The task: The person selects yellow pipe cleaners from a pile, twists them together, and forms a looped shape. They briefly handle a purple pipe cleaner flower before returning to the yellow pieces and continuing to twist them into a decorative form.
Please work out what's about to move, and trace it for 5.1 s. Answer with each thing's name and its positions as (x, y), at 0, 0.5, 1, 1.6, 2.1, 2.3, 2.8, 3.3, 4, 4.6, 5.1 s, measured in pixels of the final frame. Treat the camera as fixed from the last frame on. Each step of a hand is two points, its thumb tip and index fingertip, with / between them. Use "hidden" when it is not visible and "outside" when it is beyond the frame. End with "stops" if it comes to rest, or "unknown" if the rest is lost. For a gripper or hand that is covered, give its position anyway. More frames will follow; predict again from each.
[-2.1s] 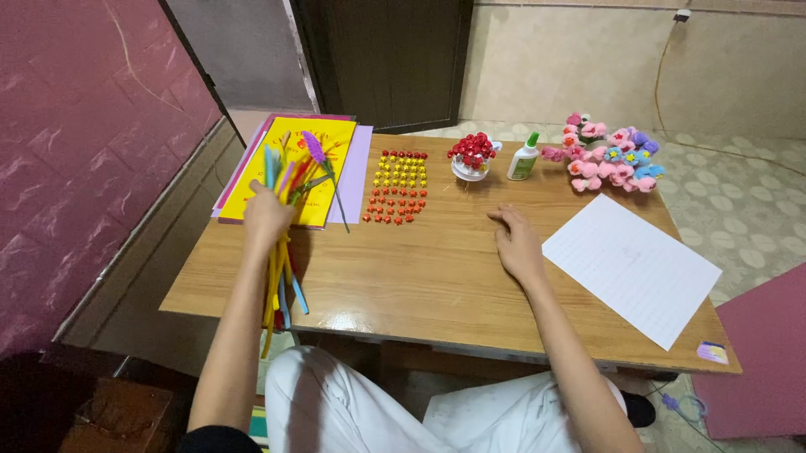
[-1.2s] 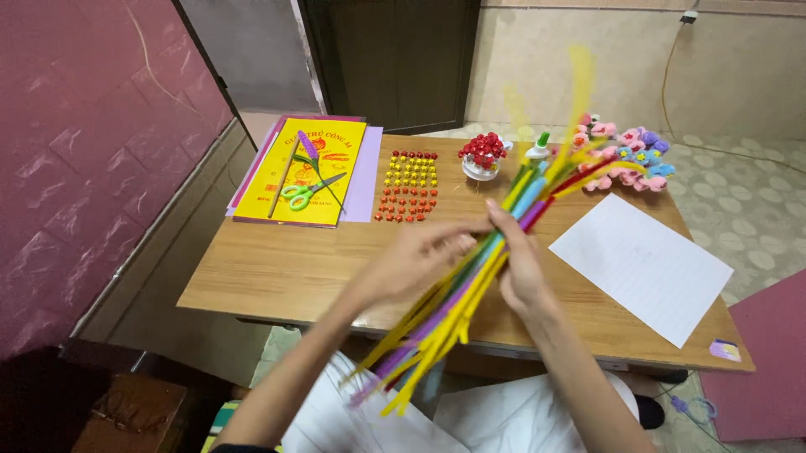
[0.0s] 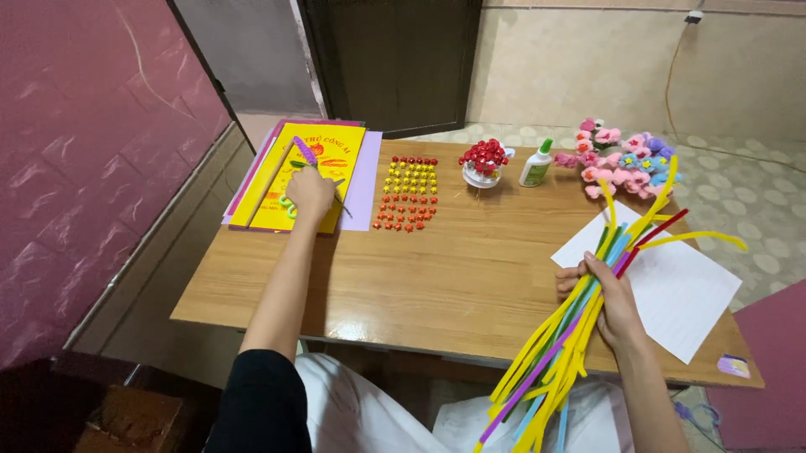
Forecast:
bundle of multicolored pipe cleaners: (589, 292) (591, 293) (590, 296) (606, 280) (624, 210) (631, 203) (613, 203) (595, 215) (477, 272) (476, 277) (485, 277)
green-handled scissors: (292, 205) (292, 205) (326, 203) (326, 222) stops
left hand: (328, 182)/(318, 182) (289, 185)/(282, 179) (334, 199)/(320, 205) (396, 198)/(392, 194) (586, 290)/(589, 268) (593, 293)/(570, 225) (618, 283)/(561, 179) (586, 260)/(604, 242) (506, 291)/(494, 259) (513, 246)/(508, 247) (541, 267)/(517, 252)
right hand: (586, 254)/(580, 274) (588, 254)/(581, 275) (589, 255)/(582, 275) (615, 237)/(603, 249) (611, 150)/(642, 115) (638, 106)/(701, 62) (636, 82)/(682, 92) outside/(748, 30) (661, 268)/(695, 256) (564, 291)/(561, 275) (583, 297)/(582, 288)

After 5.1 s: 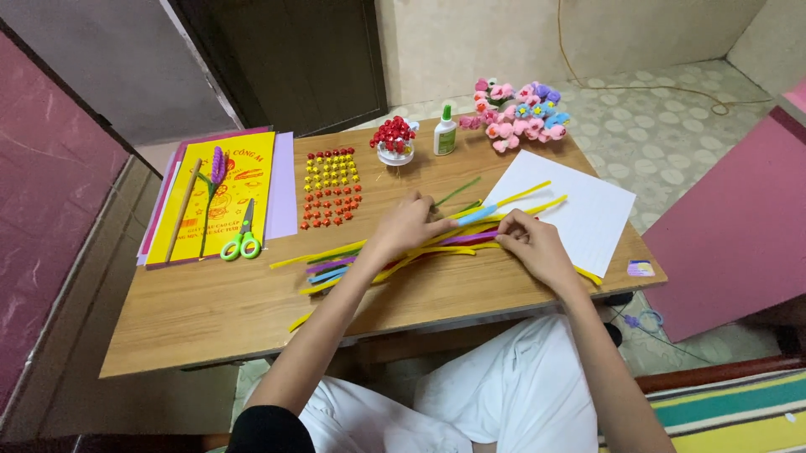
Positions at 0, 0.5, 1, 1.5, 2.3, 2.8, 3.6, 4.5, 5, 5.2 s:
bundle of multicolored pipe cleaners: (409, 247) (408, 248) (406, 247) (398, 250) (406, 247) (409, 245) (407, 252) (421, 245) (421, 250) (426, 252)
yellow pipe cleaner: hidden hidden hidden hidden hidden hidden hidden (475, 208) (518, 78) (450, 183)
left hand: (455, 224)/(435, 216) (443, 223)/(438, 220) (404, 189)/(409, 208) (325, 246)/(330, 255) (310, 258)/(309, 250) (432, 269)/(425, 220) (305, 164)/(377, 199) (413, 255)/(410, 233) (416, 245)/(412, 235) (373, 179)/(404, 208)
right hand: (501, 242)/(498, 234) (467, 257)/(465, 251) (421, 242)/(419, 239) (415, 249)/(415, 248) (547, 210)/(542, 196) (557, 193)/(556, 191) (491, 198)/(487, 204) (547, 168)/(547, 165) (673, 19)/(655, 33) (562, 115)/(549, 121)

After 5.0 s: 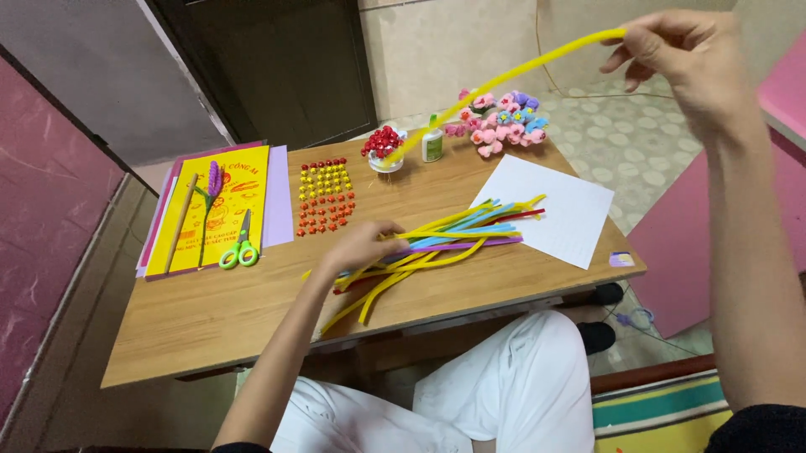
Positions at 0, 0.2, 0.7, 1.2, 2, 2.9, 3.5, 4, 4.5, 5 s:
bundle of multicolored pipe cleaners: (413, 248) (418, 249) (418, 240) (437, 229) (423, 238) (422, 243) (447, 236) (444, 233) (449, 233) (451, 237)
yellow pipe cleaner: (494, 83) (437, 182) hidden hidden hidden hidden hidden hidden hidden hidden
red and yellow pipe cleaner strands: hidden hidden hidden hidden hidden hidden (495, 171) (498, 120) (467, 165) (440, 203)
left hand: (408, 244)/(405, 236) (365, 181)/(396, 210) (454, 263)/(424, 209) (435, 252)/(434, 223) (429, 255)/(425, 231) (456, 266)/(443, 217) (452, 251)/(435, 202) (433, 242)/(428, 199) (439, 248)/(432, 227) (413, 199)/(426, 198)
right hand: (623, 27)/(610, 40) (536, 115)/(525, 121) (537, 197)/(524, 188) (576, 129)/(576, 132) outside (535, 202)/(534, 206) (567, 111)/(562, 102) (601, 71)/(604, 53) unknown

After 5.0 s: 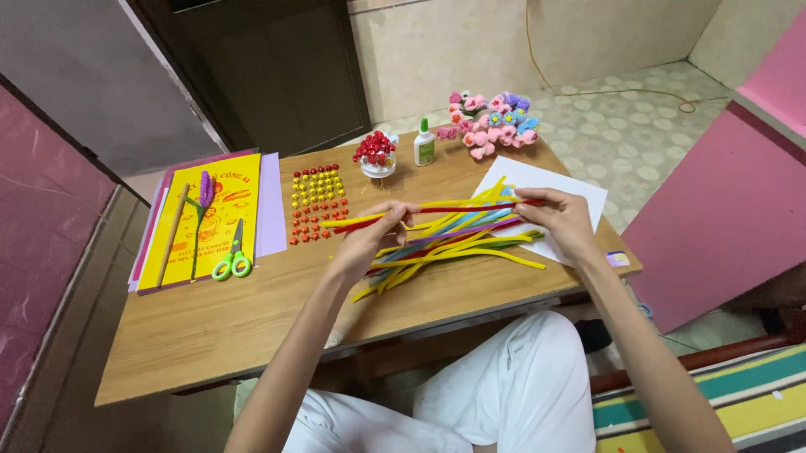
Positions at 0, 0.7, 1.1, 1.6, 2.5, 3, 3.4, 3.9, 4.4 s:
bundle of multicolored pipe cleaners: (441, 244) (441, 244) (441, 244) (441, 244) (420, 201) (276, 173) (282, 172) (279, 188) (286, 200)
left hand: (403, 206)/(416, 204) (406, 212)/(415, 212) (410, 230)/(416, 219) (395, 218)/(407, 193) (438, 214)/(432, 196) (296, 143)/(301, 144) (313, 156)/(315, 154) (303, 166)/(306, 159) (308, 183)/(304, 173)
right hand: (515, 210)/(518, 188) (524, 215)/(516, 213) (519, 214)/(517, 205) (514, 208)/(511, 202) (476, 250)/(493, 241) (398, 254)/(381, 267) (390, 271)/(393, 282) (389, 265)/(386, 270) (386, 252)/(376, 262)

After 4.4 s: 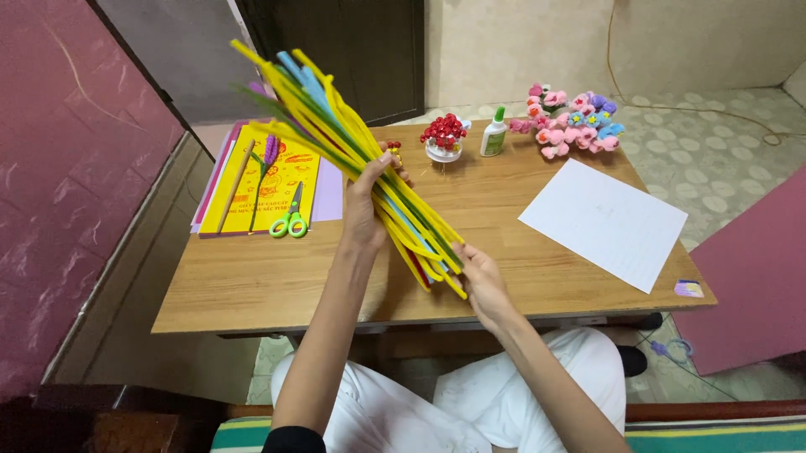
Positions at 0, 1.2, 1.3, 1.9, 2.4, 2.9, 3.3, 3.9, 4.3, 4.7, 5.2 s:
bundle of multicolored pipe cleaners: (365, 170) (405, 179) (425, 193) (427, 202) (383, 211) (253, 225) (255, 230) stops
yellow pipe cleaner: hidden hidden hidden (464, 189) (490, 213) (484, 241) (490, 244) (494, 245) (487, 238) (464, 209) (438, 173)
yellow pipe cleaner: hidden hidden hidden (473, 196) (493, 210) (487, 245) (493, 247) (498, 249) (491, 241) (471, 221) (467, 179)
left hand: (392, 156)/(385, 146) (431, 183)/(432, 181) (443, 192)/(447, 203) (456, 200)/(448, 214) (401, 206)/(403, 217) (274, 218)/(252, 210) (278, 219)/(253, 211) (279, 222)/(258, 206) (339, 230)/(347, 222) (470, 210)/(467, 204) (436, 163)/(438, 167)
right hand: (452, 239)/(438, 248) (470, 249)/(467, 237) (473, 212)/(465, 208) (464, 195)/(460, 198) (490, 195)/(490, 195) (481, 232)/(477, 231) (483, 234)/(481, 233) (492, 235)/(490, 235) (494, 231)/(486, 235) (465, 195)/(463, 194) (464, 166)/(460, 169)

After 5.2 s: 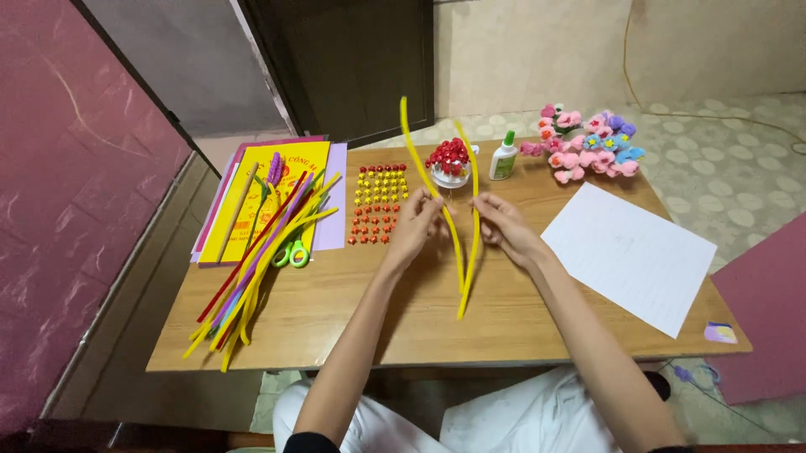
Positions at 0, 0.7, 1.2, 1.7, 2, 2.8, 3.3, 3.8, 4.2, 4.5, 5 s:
yellow pipe cleaner: (445, 210) (478, 240) (467, 227) (459, 217) (461, 217) (467, 220) (483, 223) (481, 229) (510, 254) (508, 260) (514, 262)
yellow pipe cleaner: (476, 214) (481, 239) (468, 229) (464, 219) (466, 220) (468, 221) (481, 226) (499, 247) (509, 259) (517, 260) (519, 255)
left hand: (442, 200)/(445, 204) (476, 243)/(471, 237) (468, 228)/(467, 227) (461, 217)/(462, 215) (462, 217)/(464, 216) (468, 222)/(462, 219) (482, 229)/(479, 217) (502, 252)/(500, 248) (508, 259)/(505, 255) (520, 264)/(510, 264) (522, 255)/(511, 258)
right hand: (473, 201)/(468, 203) (473, 219)/(470, 214) (469, 225)/(464, 209) (466, 227)/(462, 219) (467, 222)/(464, 219) (471, 216)/(468, 221) (488, 224)/(482, 232) (501, 244)/(497, 252) (508, 255)/(508, 265) (518, 258)/(514, 267) (532, 255)/(520, 245)

